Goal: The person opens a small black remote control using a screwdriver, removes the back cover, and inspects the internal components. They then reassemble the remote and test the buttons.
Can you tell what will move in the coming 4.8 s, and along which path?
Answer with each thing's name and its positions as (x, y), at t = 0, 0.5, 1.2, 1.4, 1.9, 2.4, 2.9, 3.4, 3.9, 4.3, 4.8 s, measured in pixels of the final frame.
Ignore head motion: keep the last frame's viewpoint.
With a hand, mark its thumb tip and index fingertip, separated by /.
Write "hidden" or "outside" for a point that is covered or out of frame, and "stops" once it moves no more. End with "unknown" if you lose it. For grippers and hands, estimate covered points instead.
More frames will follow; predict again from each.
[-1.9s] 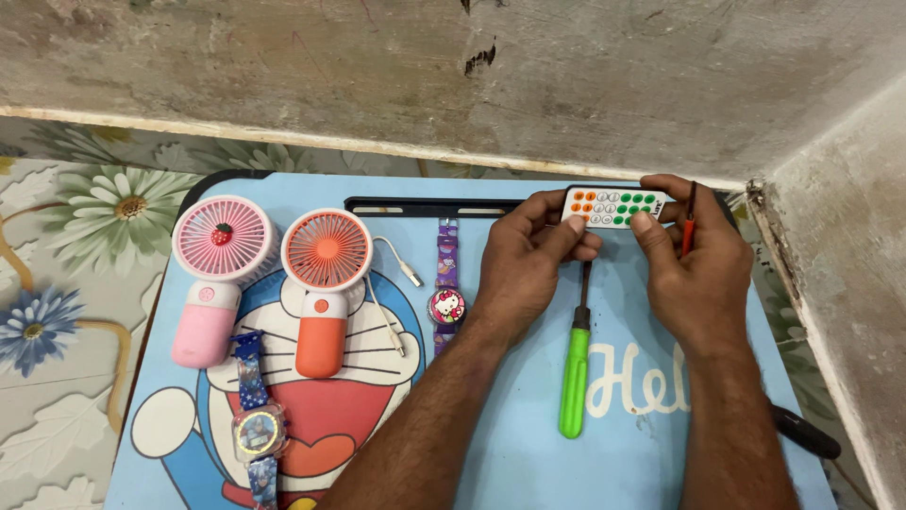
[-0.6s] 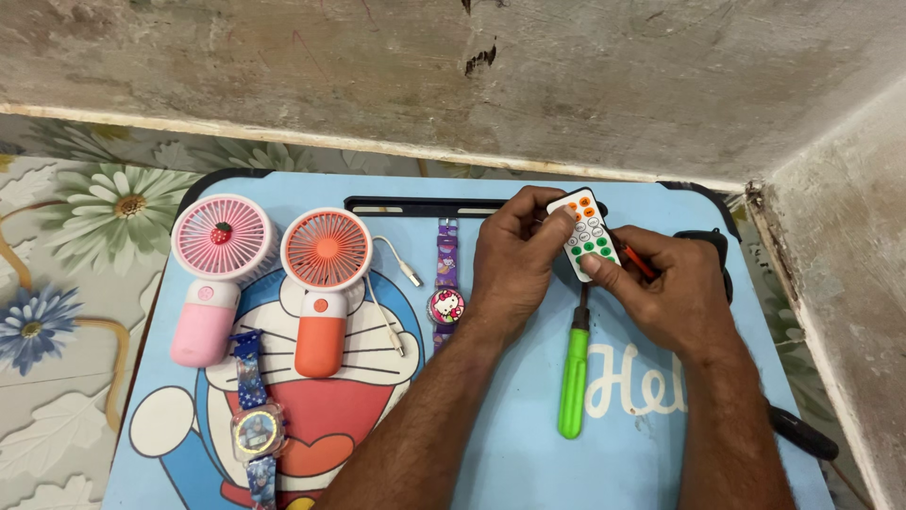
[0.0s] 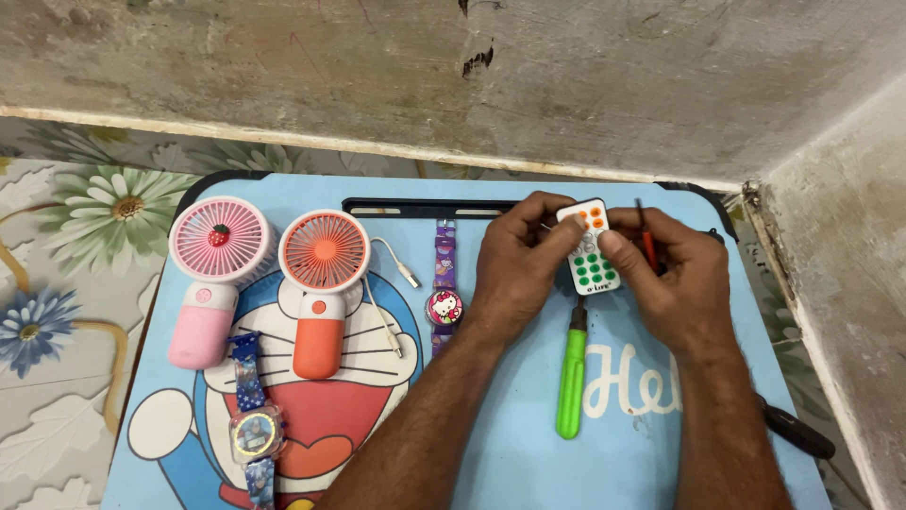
small black remote with white button face: (589, 246) (605, 252) (605, 241) (607, 220) (604, 222) (603, 217) (601, 212) (605, 214) (604, 216) (594, 220) (590, 214)
black-handled screwdriver with orange sleeve: (650, 254) (673, 241) (675, 244) (674, 247) (669, 248) (667, 244) (672, 241) (704, 243) (704, 246) (683, 251) (679, 251)
left hand: (580, 223)/(585, 215) (595, 239)/(597, 222) (594, 233)/(598, 212) (592, 231)/(598, 212) (589, 232)/(604, 210) (597, 245)/(588, 201) (589, 236)/(576, 183) (582, 223)/(588, 202) (582, 223)/(589, 203) (595, 234)/(600, 204) (586, 229)/(589, 199)
right hand: (604, 237)/(605, 223) (629, 229)/(625, 217) (626, 230)/(624, 213) (616, 233)/(624, 216) (606, 239)/(621, 210) (613, 233)/(620, 210) (610, 229)/(634, 193) (627, 218)/(651, 194) (627, 221)/(643, 205) (606, 232)/(622, 209) (603, 234)/(616, 209)

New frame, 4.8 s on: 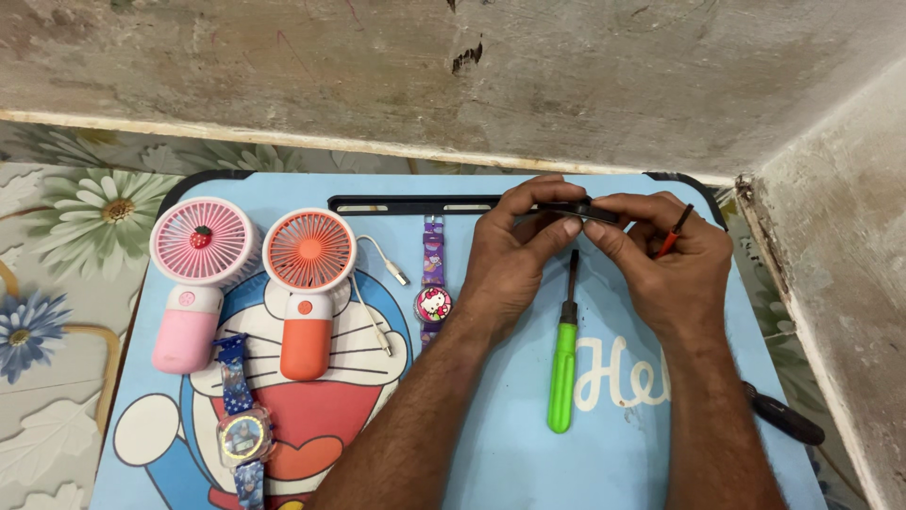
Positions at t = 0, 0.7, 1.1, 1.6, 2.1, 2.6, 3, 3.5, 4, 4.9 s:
small black remote with white button face: (578, 211) (581, 218) (574, 217) (581, 211) (576, 223) (554, 212) (575, 230) stops
black-handled screwdriver with orange sleeve: (665, 246) (660, 254) (661, 254) (664, 250) (661, 250) (664, 251) (683, 248) (666, 220) (665, 220) (709, 219)
left hand: (574, 226)/(576, 197) (563, 214)/(593, 188) (559, 220)/(585, 185) (567, 221)/(579, 197) (589, 253)/(562, 191) (571, 220)/(557, 189) (588, 235)/(576, 210) (578, 222)/(571, 200) (576, 221)/(577, 191) (580, 226)/(578, 187)
right hand: (591, 231)/(602, 206) (588, 235)/(598, 208) (584, 241)/(593, 208) (597, 224)/(606, 196) (606, 225)/(604, 196) (609, 226)/(610, 195) (623, 211)/(627, 187) (679, 190)/(653, 175) (666, 193)/(674, 175) (670, 191)/(627, 189)

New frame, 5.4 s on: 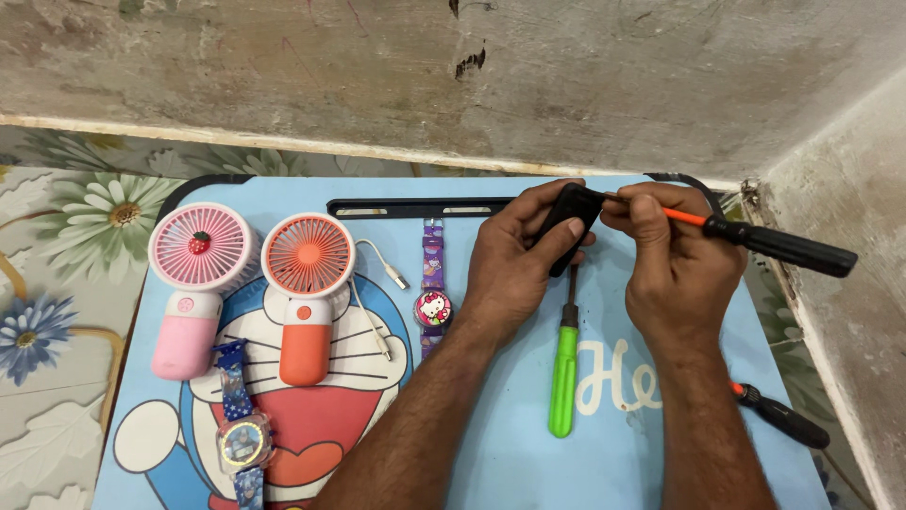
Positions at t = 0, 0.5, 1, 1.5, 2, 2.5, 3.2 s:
black-handled screwdriver with orange sleeve: (697, 221) (683, 225) (674, 224) (664, 224) (648, 231) (654, 227) (695, 199)
left hand: (579, 223)/(579, 183) (577, 225)/(577, 187) (575, 218)/(578, 189) (568, 219)/(573, 191) (565, 220)/(572, 193) (566, 221)/(571, 198) (562, 212)/(568, 182)
right hand: (641, 193)/(626, 194) (632, 202)/(618, 195) (626, 192)/(614, 198) (614, 195)/(605, 198) (600, 202)/(598, 198) (603, 204)/(598, 200) (652, 194)/(714, 176)

